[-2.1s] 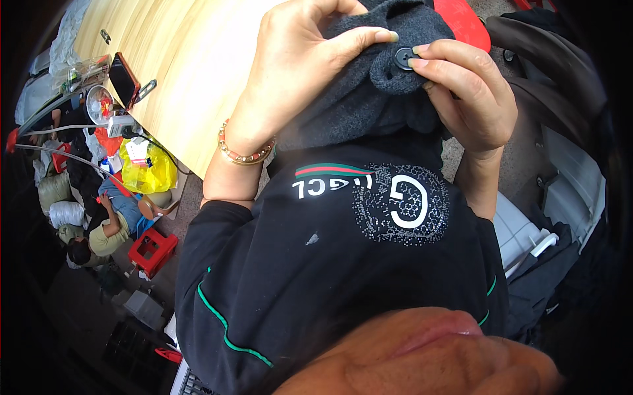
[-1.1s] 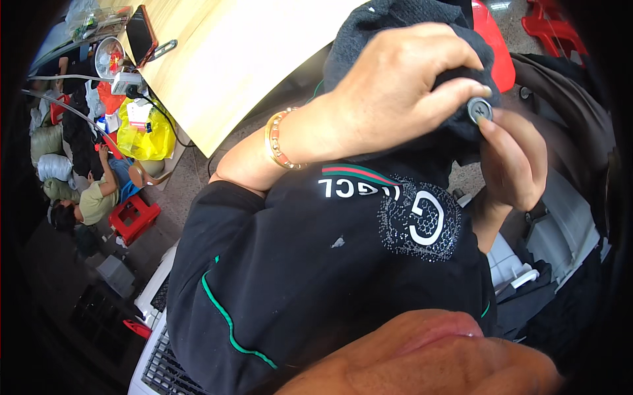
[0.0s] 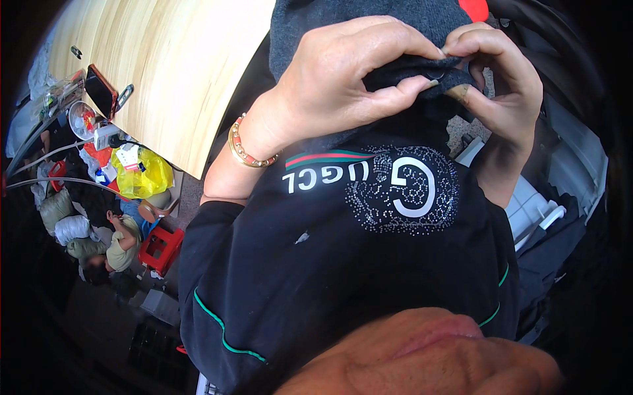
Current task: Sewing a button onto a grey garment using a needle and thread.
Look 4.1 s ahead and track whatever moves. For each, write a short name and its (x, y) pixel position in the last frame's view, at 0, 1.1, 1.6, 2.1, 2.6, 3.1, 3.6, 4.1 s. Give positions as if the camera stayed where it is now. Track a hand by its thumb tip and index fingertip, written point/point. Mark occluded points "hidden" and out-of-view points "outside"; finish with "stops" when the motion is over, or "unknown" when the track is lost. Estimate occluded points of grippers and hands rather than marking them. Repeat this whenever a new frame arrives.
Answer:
dark grey buttoned garment: (381, 44) (434, 42) (377, 46) (407, 9) (379, 22) (385, 76) (384, 52) (380, 44)
left hand: (416, 80)/(430, 52) (414, 73)/(435, 66) outside unknown
right hand: (454, 85)/(454, 49) (469, 83)/(484, 64) (465, 79)/(464, 69) (555, 94)/(563, 78) (557, 86)/(563, 76) (432, 84)/(458, 64) (425, 60)/(435, 47) (435, 57)/(425, 39)

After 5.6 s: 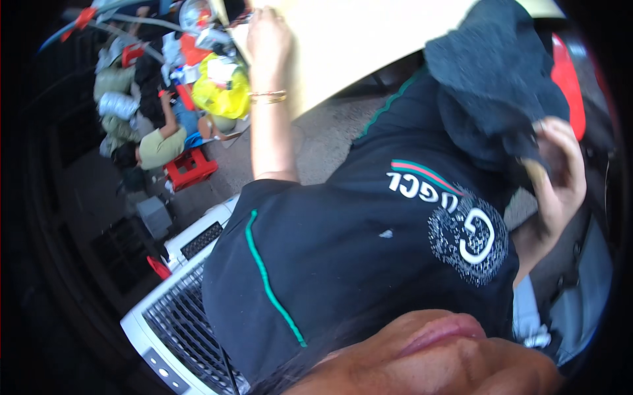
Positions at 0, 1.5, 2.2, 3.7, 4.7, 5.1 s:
dark grey buttoned garment: (494, 84) (495, 129) (522, 83) (498, 124) (495, 113) (493, 117)
metal thread snips: (261, 10) (261, 10) hidden (511, 83) (570, 130) (547, 156)
left hand: (279, 17)/(269, 7) (501, 109)/(511, 98) (500, 96)/(506, 84) (511, 100)/(506, 96) (493, 14)/(499, 22) (491, 24)/(492, 30)
right hand: (526, 160)/(541, 126) (486, 145)/(542, 67) (366, 10)/(381, 1) (535, 137)/(543, 108) (559, 143)/(572, 130) (532, 165)/(546, 147)

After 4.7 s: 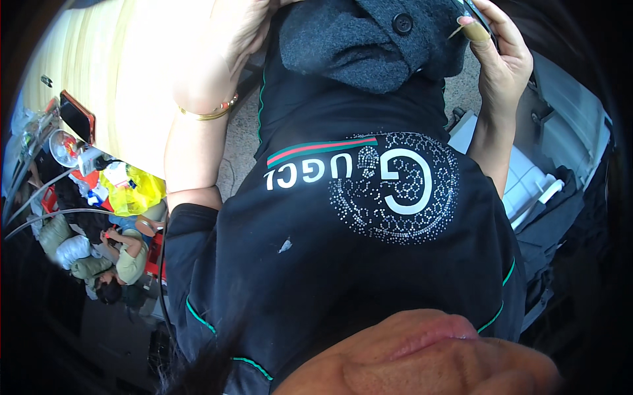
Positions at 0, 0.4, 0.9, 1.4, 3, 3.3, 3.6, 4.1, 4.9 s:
dark grey buttoned garment: (366, 44) (367, 43) (363, 45) (362, 45) (397, 51) (389, 55) (387, 60) (386, 58) outside
metal thread snips: (475, 14) (450, 48) (424, 35) (441, 33) hidden (455, 46) (443, 47) (438, 44) (432, 26)
left hand: outside outside outside outside (387, 26)/(387, 30) (383, 27)/(384, 39) (383, 28)/(386, 39) (379, 27)/(382, 28) (395, 35)/(401, 33)
right hand: (458, 21)/outside (441, 57)/(445, 31) (425, 54)/(428, 25) (431, 41)/(434, 16) outside (443, 51)/(446, 25) (435, 56)/(434, 29) (431, 54)/(427, 27) (431, 41)/(428, 3)

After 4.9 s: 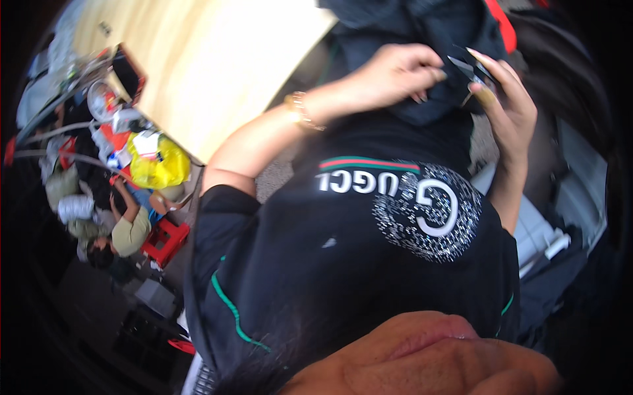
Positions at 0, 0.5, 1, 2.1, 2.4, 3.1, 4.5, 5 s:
dark grey buttoned garment: (410, 35) (435, 32) (434, 53) (458, 68) (468, 69) (460, 69) (452, 79) (436, 69)
metal thread snips: (472, 71) (242, 36) (190, 44) stops
left hand: (439, 76)/(444, 75) (414, 83)/(430, 87) (409, 38)/(414, 15) (435, 36)/(424, 31) (473, 68)/(474, 59) (480, 91)/(492, 67) (437, 52)/(445, 40) (388, 26)/(385, 18)
right hand: (469, 85)/(471, 51) (301, 43)/(276, 19) (482, 39)/(475, 10) (556, 121)/(563, 105) (495, 109)/(496, 100) (490, 96)/(488, 78) (494, 118)/(497, 104) (498, 124)/(498, 106)

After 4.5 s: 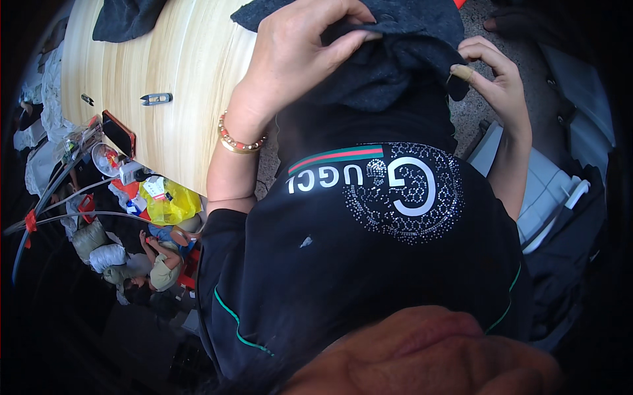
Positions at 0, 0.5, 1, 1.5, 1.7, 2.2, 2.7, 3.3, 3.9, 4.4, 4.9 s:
dark grey buttoned garment: (391, 49) (375, 46) (373, 58) (383, 59) (378, 55) (384, 54) (392, 42) (371, 46) (366, 43) (389, 41) (386, 44)
left hand: (354, 30)/(354, 15) (298, 27)/(294, 20) (380, 15)/outside (383, 27)/(394, 4) (392, 53)/(400, 4) (379, 47)/(384, 12) (380, 32)/(391, 21) (342, 2)/outside (298, 35)/(303, 28) (423, 67)/(428, 50) (407, 65)/(418, 33)
right hand: (459, 73)/(457, 58) (470, 79)/(465, 59) (523, 153)/(536, 124) (422, 35)/(407, 24) (416, 34)/(400, 14) (426, 47)/outside (430, 43)/(429, 11) (459, 62)/(457, 41) (549, 65)/(555, 51) (425, 94)/(409, 80) (431, 59)/(425, 41)

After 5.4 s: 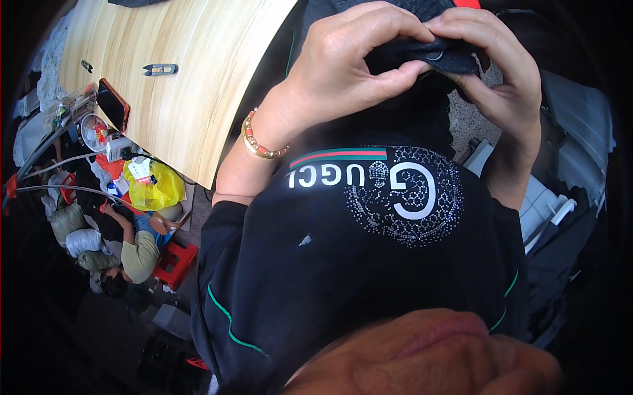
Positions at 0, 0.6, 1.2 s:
dark grey buttoned garment: (405, 49) (408, 48) (408, 25)
left hand: (417, 58)/(433, 39) (415, 68)/(433, 54) (388, 83)/(400, 79)
right hand: (441, 68)/(433, 24) (450, 72)/(455, 51) (461, 87)/(456, 73)

